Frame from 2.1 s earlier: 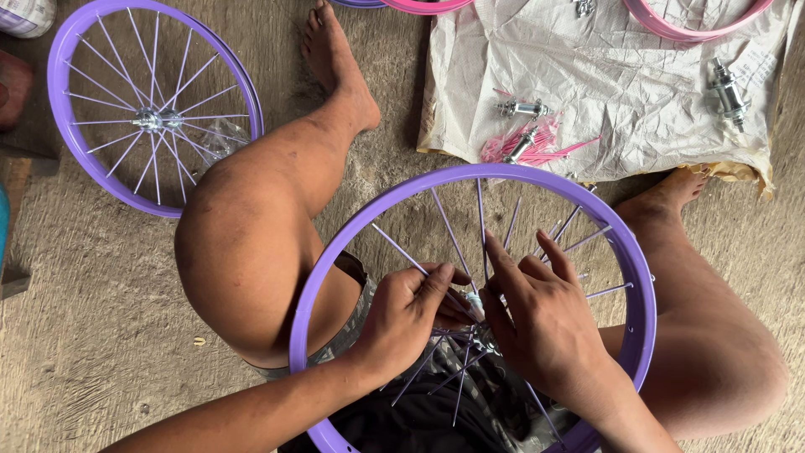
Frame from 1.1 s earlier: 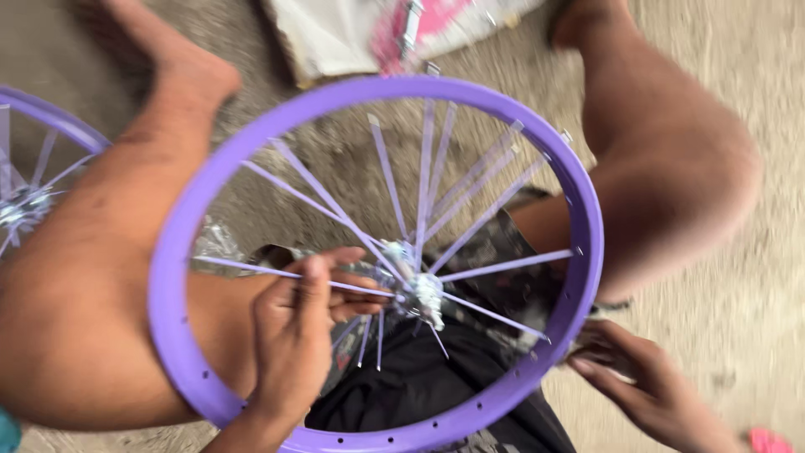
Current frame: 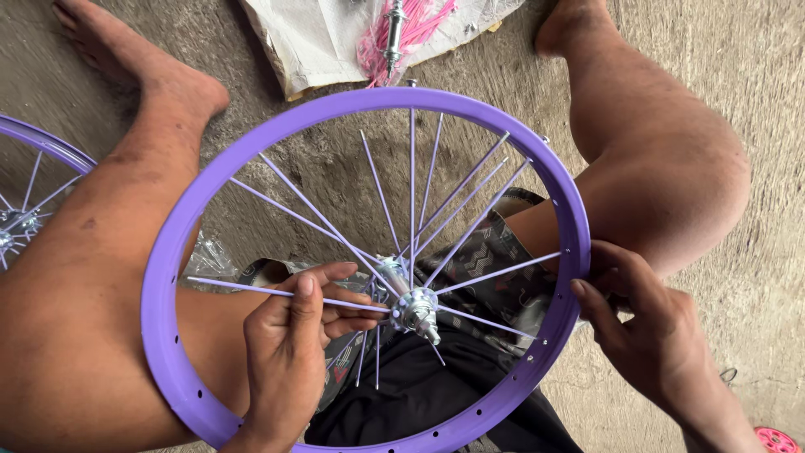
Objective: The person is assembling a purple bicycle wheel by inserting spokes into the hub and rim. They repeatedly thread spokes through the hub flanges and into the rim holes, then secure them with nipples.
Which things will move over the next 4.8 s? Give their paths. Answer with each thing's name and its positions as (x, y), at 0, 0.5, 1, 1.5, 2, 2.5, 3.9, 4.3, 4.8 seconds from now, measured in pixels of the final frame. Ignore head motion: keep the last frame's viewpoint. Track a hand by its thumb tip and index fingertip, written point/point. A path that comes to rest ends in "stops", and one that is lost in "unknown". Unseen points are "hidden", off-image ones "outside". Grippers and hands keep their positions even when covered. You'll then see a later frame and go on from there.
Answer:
partly laced purple bicycle wheel: (374, 279) (387, 278) (433, 262) (423, 267) (414, 299) (431, 310) (442, 270) (429, 273) (433, 268)
small silver spoke nipple: hidden hidden hidden hidden hidden hidden (414, 130) (414, 112) (414, 89)
left hand: (308, 281)/(350, 273) (315, 283)/(359, 274) (350, 265)/(391, 255) (353, 259)/(397, 247) (344, 298)/(378, 283) (362, 311)/(393, 297) (381, 236)/(427, 224) (416, 225)/(442, 208) (418, 205)/(445, 209)
right hand: (574, 284)/(584, 243) (593, 282)/(592, 249) (620, 247)/(622, 199) (655, 212)/(654, 171) outside (438, 26)/(442, 25) (465, 139)/(419, 125) (461, 283)/(426, 252) (435, 256)/(412, 225)

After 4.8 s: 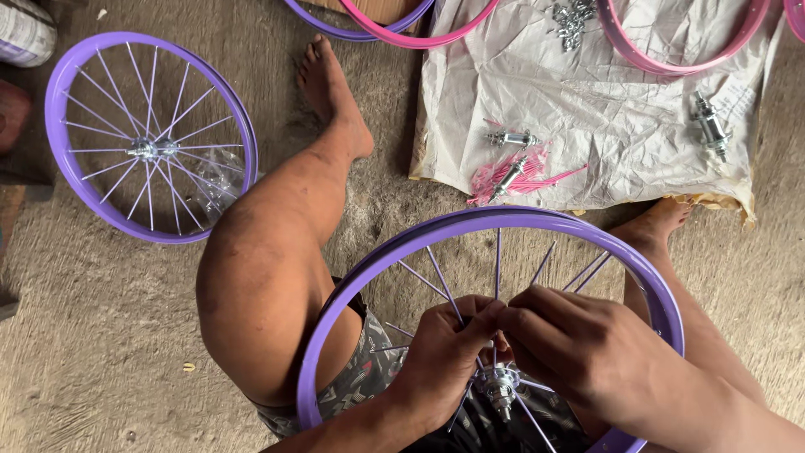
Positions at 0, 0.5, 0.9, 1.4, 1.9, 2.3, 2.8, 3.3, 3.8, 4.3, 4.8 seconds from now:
right hand: (507, 356)/(504, 322) (558, 243)/(557, 211) (526, 220)/(506, 210) (527, 225)/(507, 218) (525, 224)/(507, 216) (526, 222)/(506, 215) (530, 232)/(506, 219) (536, 234)/(509, 221) (530, 232)/(502, 220) (522, 235)/(499, 226) (531, 230)/(503, 219)

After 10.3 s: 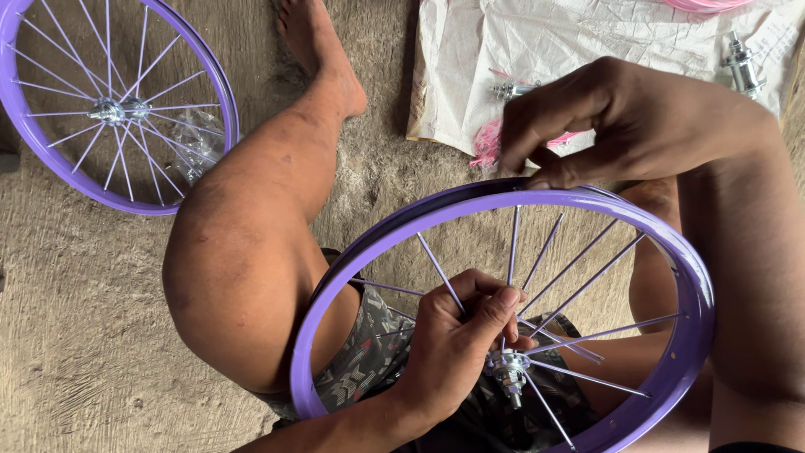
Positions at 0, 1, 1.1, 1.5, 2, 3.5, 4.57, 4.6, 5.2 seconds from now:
partly laced purple bicycle wheel: (503, 344) (504, 344) (506, 345) (516, 327) (527, 315) (470, 309) (474, 312) stops
left hand: (513, 295)/(520, 309) (509, 297)/(516, 311) (510, 296)/(517, 310) (531, 271)/(535, 277) (546, 260)/(552, 256) (429, 262)/(430, 238) (459, 193)/(479, 194) (461, 192)/(480, 194) (464, 197)/(482, 193)
right hand: (549, 197)/(502, 176) (537, 177)/(501, 160) (561, 130)/(550, 114) (548, 243)/(558, 216) (558, 176)/(558, 180) (459, 345)/(461, 320) stops

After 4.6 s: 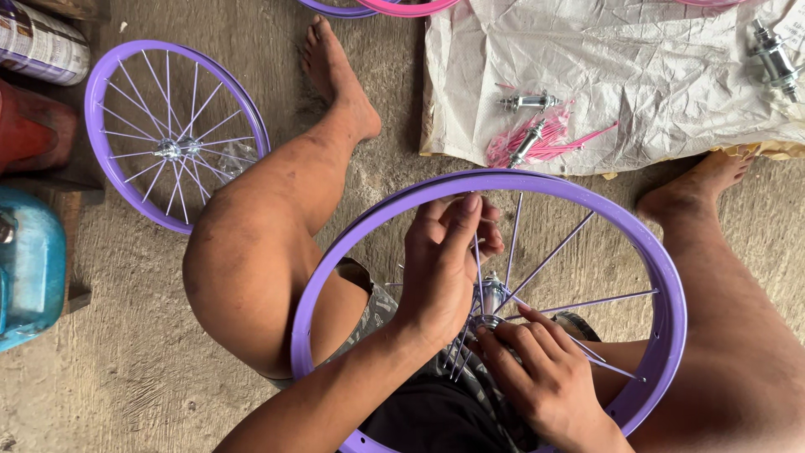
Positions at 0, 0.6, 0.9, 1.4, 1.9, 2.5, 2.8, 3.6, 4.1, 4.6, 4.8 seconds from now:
partly laced purple bicycle wheel: (488, 317) (491, 319) (492, 320) (493, 323) (491, 325) (495, 331) (462, 343) (456, 376) (493, 334) (499, 331) (494, 338)
left hand: (466, 202)/(486, 203) (469, 206)/(487, 202) (470, 208)/(490, 206) (471, 211)/(495, 205) (468, 228)/(486, 217) (452, 359)/(467, 344) (424, 366)/(435, 334) (406, 364)/(392, 334) (444, 321)/(460, 326) (501, 317)/(505, 319) (515, 321)/(512, 326)
right hand: (479, 351)/(479, 328) (481, 353)/(480, 331) (479, 355)/(481, 332) (482, 358)/(482, 336) (485, 364)/(483, 344) (491, 379)/(492, 357) (622, 405)/(598, 365) (529, 167)/(553, 159) (590, 85)/(565, 93) (630, 166)/(609, 165) (687, 234)/(658, 229)

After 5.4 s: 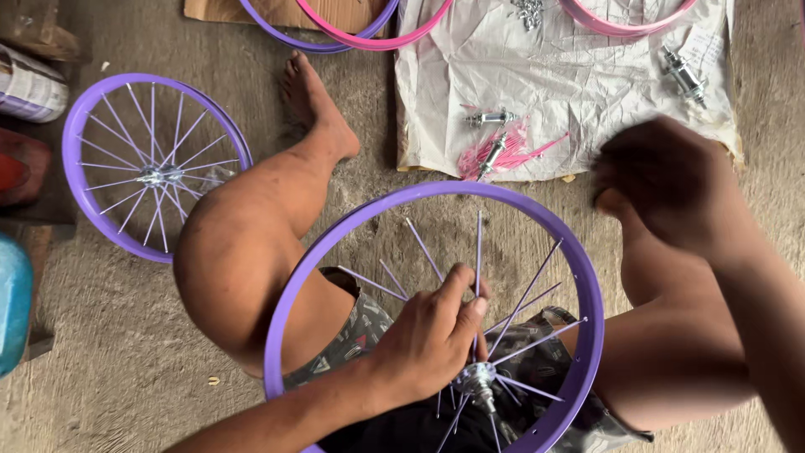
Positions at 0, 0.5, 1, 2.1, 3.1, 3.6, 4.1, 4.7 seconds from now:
partly laced purple bicycle wheel: (440, 342) (446, 351) (451, 344) (451, 342) (437, 328) (437, 324) (438, 321) (445, 318)
left hand: (482, 302)/(482, 297) (481, 304)/(481, 306) (490, 311)/(493, 304) (491, 306)/(496, 293) (476, 233)/(476, 229) (472, 216)/(491, 213) (471, 212)/(492, 218) (489, 208)/(504, 211)
right hand: (599, 182)/(601, 156) (505, 207)/(493, 198) (531, 209)/(509, 204) (526, 212)/(505, 207) (507, 205)/(477, 201) (514, 204)/(482, 196) (513, 203)/(484, 195) (476, 329)/(476, 305)

